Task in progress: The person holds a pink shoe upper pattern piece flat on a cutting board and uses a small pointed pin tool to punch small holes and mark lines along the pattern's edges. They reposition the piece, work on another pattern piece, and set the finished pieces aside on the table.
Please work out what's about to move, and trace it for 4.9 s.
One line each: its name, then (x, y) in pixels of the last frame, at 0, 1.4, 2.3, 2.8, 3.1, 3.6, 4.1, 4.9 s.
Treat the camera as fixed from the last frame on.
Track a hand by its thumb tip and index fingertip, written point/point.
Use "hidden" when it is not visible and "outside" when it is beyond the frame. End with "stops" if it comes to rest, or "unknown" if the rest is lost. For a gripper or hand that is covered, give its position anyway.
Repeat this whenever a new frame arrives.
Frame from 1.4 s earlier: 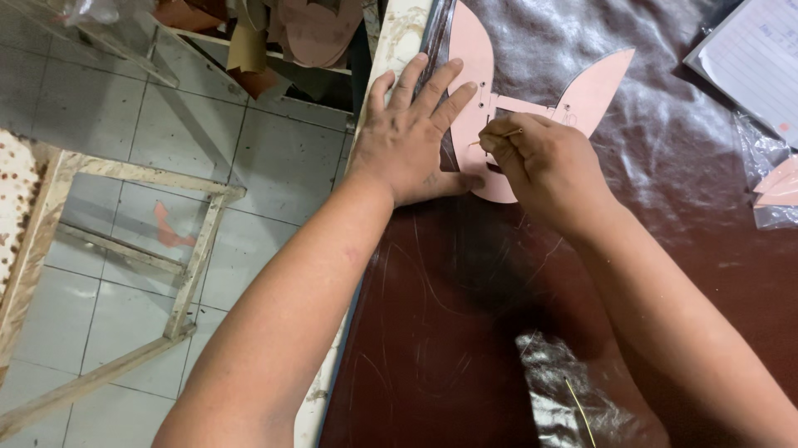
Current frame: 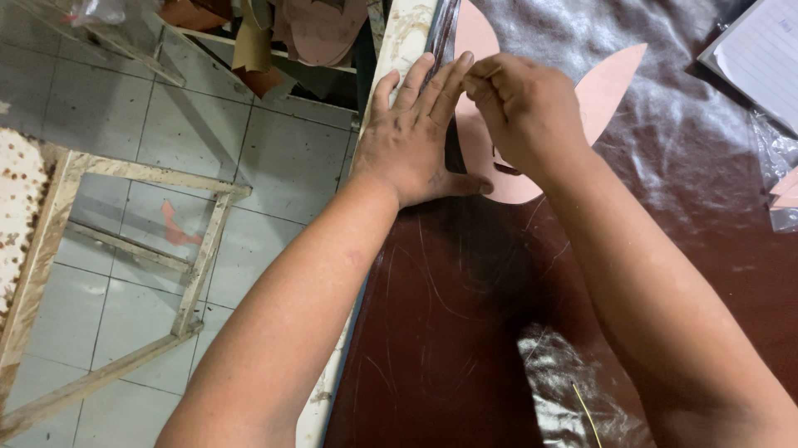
thin brass pin tool: (480, 77) hidden (532, 433) (543, 429) (559, 431) (519, 440) (512, 441) outside
left hand: (488, 206)/(460, 52) outside/(376, 358) outside/(392, 392) outside/(408, 385) outside/(408, 386) outside/(405, 382) outside/(398, 375) outside/(394, 375)
right hand: (456, 78)/(464, 76) (397, 333)/(389, 329) (514, 443)/(535, 418) (529, 437)/(546, 413) (541, 437)/(549, 421) (501, 443)/(509, 426) (487, 441)/(496, 432) outside

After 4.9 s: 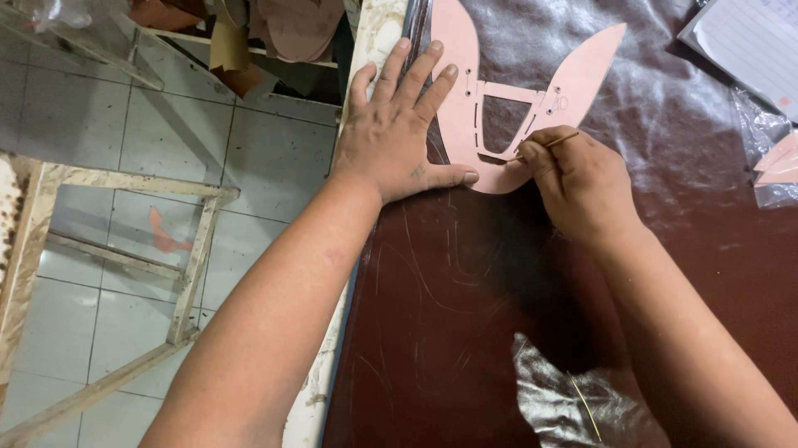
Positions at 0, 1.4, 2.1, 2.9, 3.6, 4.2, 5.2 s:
thin brass pin tool: (549, 144) hidden (483, 102) (487, 51) (497, 80) (611, 56) (611, 108)
left hand: (477, 186)/(450, 68) (458, 189)/(440, 74) (456, 192)/(441, 74) (457, 188)/(442, 75) (462, 194)/(443, 77) (467, 196)/(441, 78) (475, 203)/(447, 85)
right hand: (526, 148)/(534, 148) (468, 150)/(482, 142) (466, 109)/(483, 113) (467, 55)/(472, 61) (476, 80)/(481, 84) (605, 51)/(593, 62) (603, 100)/(594, 112)

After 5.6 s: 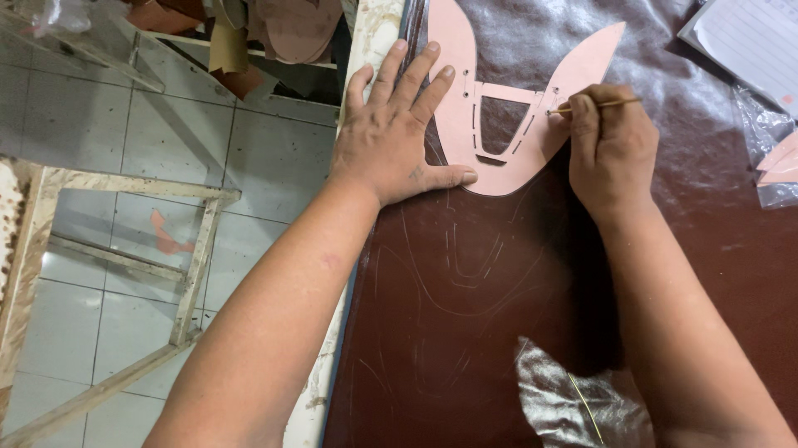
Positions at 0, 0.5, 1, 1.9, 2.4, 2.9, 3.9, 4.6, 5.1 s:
thin brass pin tool: (596, 106) (593, 99) (789, 417) outside outside outside outside outside (495, 358)
left hand: (476, 186)/(448, 69) (474, 190)/(444, 63) (460, 158)/(431, 60) outside outside outside/(301, 446) outside/(294, 447) outside/(295, 447) outside
right hand: (580, 99)/(586, 108) (609, 83)/(603, 92) (780, 424)/(784, 415) outside outside outside outside outside (470, 352)/(476, 349)

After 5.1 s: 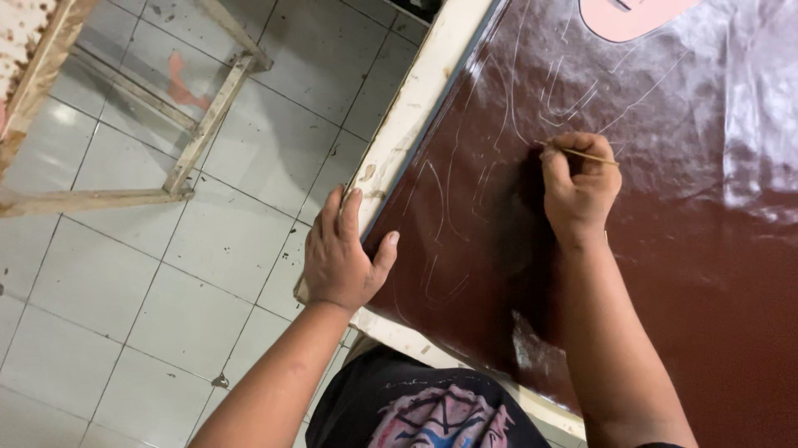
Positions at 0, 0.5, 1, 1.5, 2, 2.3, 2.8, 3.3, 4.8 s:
thin brass pin tool: (577, 153) (572, 157) (612, 97) (654, 34) (651, 38) (658, 181) (668, 382) (763, 354) outside
left hand: (392, 235)/(354, 189) (391, 233)/(352, 186) (390, 230)/(351, 182) (391, 229)/(354, 182) (391, 228)/(354, 183) (391, 231)/(354, 186) (387, 252)/(350, 208) (396, 250)/(354, 195) (569, 323)/(562, 282)
right hand: (552, 149)/(562, 142) (545, 151)/(552, 144) outside (620, 34)/(633, 28) (622, 40)/(630, 26) (714, 72)/(692, 71) (653, 383)/(649, 363) (748, 353)/(742, 333) outside

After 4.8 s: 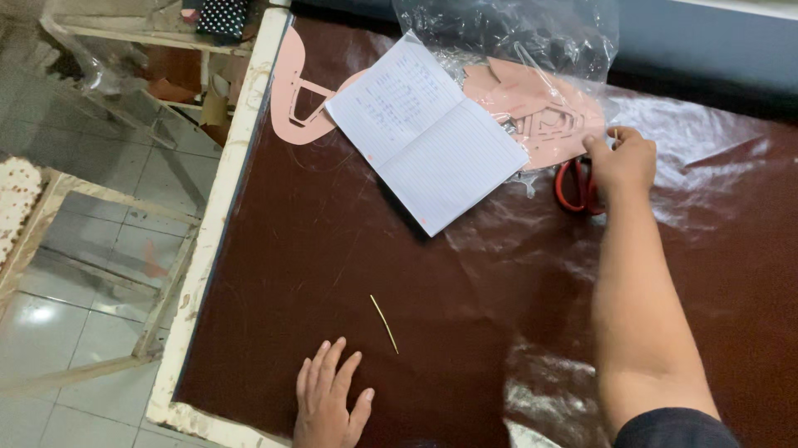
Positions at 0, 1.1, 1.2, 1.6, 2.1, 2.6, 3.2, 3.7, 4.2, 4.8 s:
thin brass pin tool: (616, 134) (679, 290) (681, 298) (652, 367) hidden hidden (419, 435) (422, 434) stops
pink U-shaped shoe pattern marked 39: (559, 129) (605, 264) (605, 268) (568, 353) (461, 410) (355, 415) stops
left hand: (368, 392)/(353, 354) (379, 402)/(367, 364) (379, 408)/(366, 368) (406, 408)/(415, 365) (298, 339)/(305, 303) (302, 439)/(305, 392) (314, 440)/(317, 385) outside/(318, 390) stops
right hand: (587, 139)/(613, 134) (656, 286)/(649, 285) (657, 295)/(651, 290) (630, 362)/(625, 353) outside outside/(404, 430) (395, 445)/(415, 415) stops

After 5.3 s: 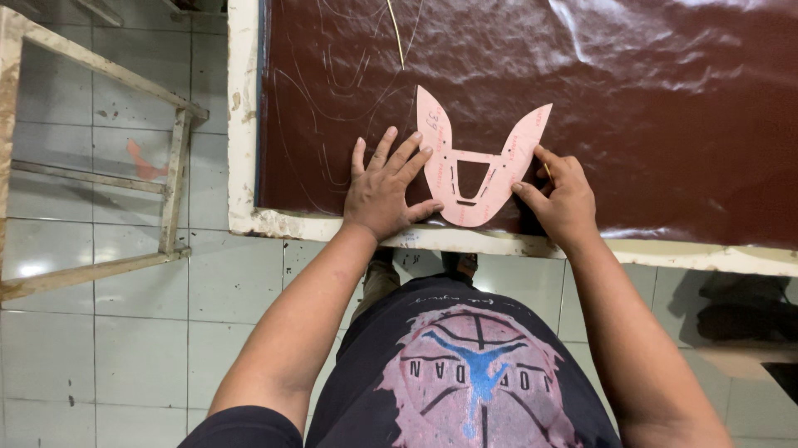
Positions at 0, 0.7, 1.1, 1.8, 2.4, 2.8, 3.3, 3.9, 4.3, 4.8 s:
thin brass pin tool: (547, 171) (547, 173) (543, 173) (543, 173) (539, 165) (495, 130) (433, 80) (462, 148) (467, 148) (471, 158)
left hand: (445, 209)/(429, 150) (446, 214)/(430, 153) (445, 216)/(427, 152) (446, 216)/(428, 153) (444, 211)/(430, 148) (441, 204)/(434, 150) (436, 175)/(440, 131) (439, 193)/(439, 133) (441, 202)/(437, 135) (442, 203)/(438, 133)
right hand: (516, 190)/(536, 150) (515, 192)/(536, 150) (513, 192)/(535, 152) (515, 192)/(536, 152) (515, 189)/(535, 151) (491, 108)/(491, 102) (439, 79)/(439, 72) (465, 146)/(466, 141) (471, 150)/(473, 146) (477, 160)/(476, 156)

